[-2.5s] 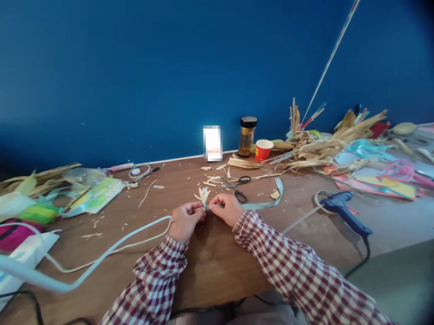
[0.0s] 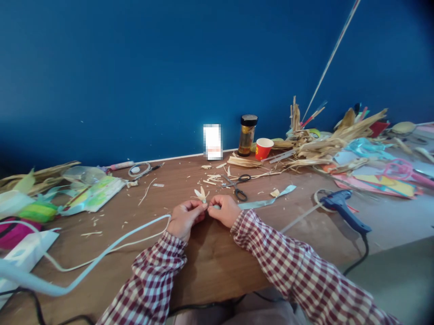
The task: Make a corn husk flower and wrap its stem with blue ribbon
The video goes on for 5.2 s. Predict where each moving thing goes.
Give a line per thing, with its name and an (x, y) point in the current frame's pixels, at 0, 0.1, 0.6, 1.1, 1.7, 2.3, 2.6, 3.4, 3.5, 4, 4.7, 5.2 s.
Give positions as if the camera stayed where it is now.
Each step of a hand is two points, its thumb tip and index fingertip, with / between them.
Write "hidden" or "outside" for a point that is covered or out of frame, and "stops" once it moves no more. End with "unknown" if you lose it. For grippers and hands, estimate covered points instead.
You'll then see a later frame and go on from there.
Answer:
light blue ribbon: (258, 204) (258, 204) (259, 202) (261, 204) (261, 204) (261, 203) (262, 202) (259, 203) (259, 203) (258, 204) (286, 201) (228, 198)
left hand: (208, 204)/(203, 206) (208, 205)/(206, 203) (210, 208)/(209, 204) (210, 203)/(209, 207) (209, 204)/(210, 204) (210, 203)/(211, 199) (210, 205)/(211, 199) (210, 203)/(209, 203) (211, 204)/(209, 204) (208, 205)/(211, 203) (209, 204)/(209, 204) (207, 202)/(206, 202)
right hand: (209, 209)/(210, 211) (209, 209)/(210, 211) (211, 211)/(213, 213) (210, 208)/(212, 209) (209, 209)/(210, 210) (211, 206)/(213, 208) (210, 206)/(212, 208) (208, 209)/(209, 210) (208, 208)/(209, 210) (207, 210)/(212, 212) (210, 208)/(212, 206) (243, 180)/(243, 175)

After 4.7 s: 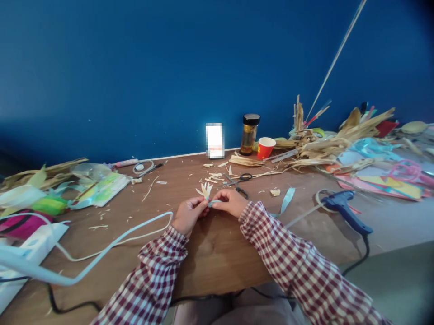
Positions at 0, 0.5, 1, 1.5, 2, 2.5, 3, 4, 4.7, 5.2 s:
light blue ribbon: (286, 200) (229, 196) (240, 188) (254, 185) (253, 186) (254, 188) (255, 192) (255, 194) (258, 198) (264, 201)
right hand: (211, 205)/(213, 204) (244, 178)/(244, 174) (270, 160)/(269, 158) (211, 201)/(211, 204) (211, 206)/(212, 207) (210, 208)/(213, 210) (211, 208)/(214, 211) (209, 207)/(211, 209) (210, 204)/(216, 206) (210, 207)/(211, 209)

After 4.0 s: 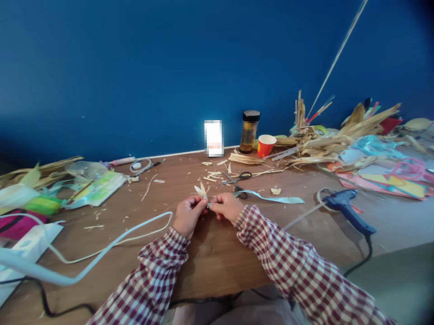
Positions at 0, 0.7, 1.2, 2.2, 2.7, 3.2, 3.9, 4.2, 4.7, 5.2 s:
corn husk flower: (202, 191) (207, 188) (204, 191) (206, 191) (204, 193) (211, 192) (206, 192) (206, 192) (207, 192) (210, 187)
light blue ribbon: (255, 193) (258, 198) (264, 201) (260, 200) stops

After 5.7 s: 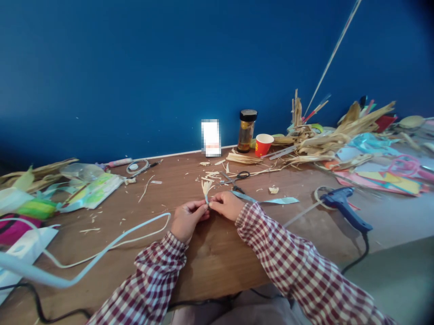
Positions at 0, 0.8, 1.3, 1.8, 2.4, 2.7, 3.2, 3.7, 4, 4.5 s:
corn husk flower: (206, 190) (202, 193) (201, 195) (200, 194) (200, 195) (201, 195) (201, 196) (202, 197) (205, 199) (200, 201)
light blue ribbon: (256, 200) (256, 201) (255, 201) (237, 192) (246, 184) (248, 192) (254, 189) stops
left hand: (209, 205)/(208, 202) (210, 206)/(205, 203) (209, 209)/(204, 204) (206, 209)/(202, 206) (205, 211)/(202, 206) (206, 211)/(203, 207) (208, 211)/(204, 206) (207, 213)/(205, 207) (209, 212)/(207, 210) (199, 211)/(198, 203)
right hand: (210, 204)/(211, 209) (209, 206)/(211, 212) (209, 207)/(210, 209) (238, 194)/(242, 192) (271, 160)/(279, 163) (254, 169)/(255, 170) (208, 208)/(208, 204) (209, 209)/(209, 210) (211, 212)/(212, 215) (211, 212)/(211, 204)

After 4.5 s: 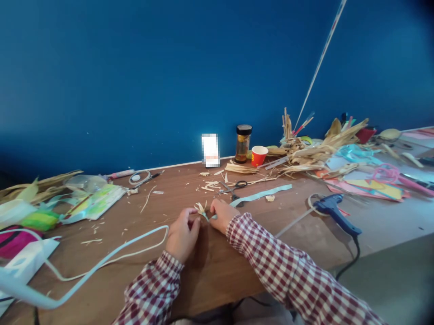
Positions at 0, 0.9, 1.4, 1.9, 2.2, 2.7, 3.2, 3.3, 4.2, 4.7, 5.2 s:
blue hot glue gun: (332, 207) (332, 207) (332, 207) (332, 207) (332, 207) (332, 207) (333, 206) (332, 205) (336, 187) (256, 207) (235, 215)
left hand: (201, 219)/(199, 211) (201, 231)/(210, 222) (201, 232)/(210, 222) (202, 229)/(208, 220) stops
right hand: (212, 220)/(212, 212) (216, 214)/(216, 210) (225, 223)/(219, 223) (219, 223)/(215, 224) (218, 223)/(214, 223) (242, 221)/(229, 213) (330, 215)/(340, 211) (331, 216)/(340, 210) (336, 199)/(334, 205) (264, 214)/(253, 217) (245, 216)/(233, 229)

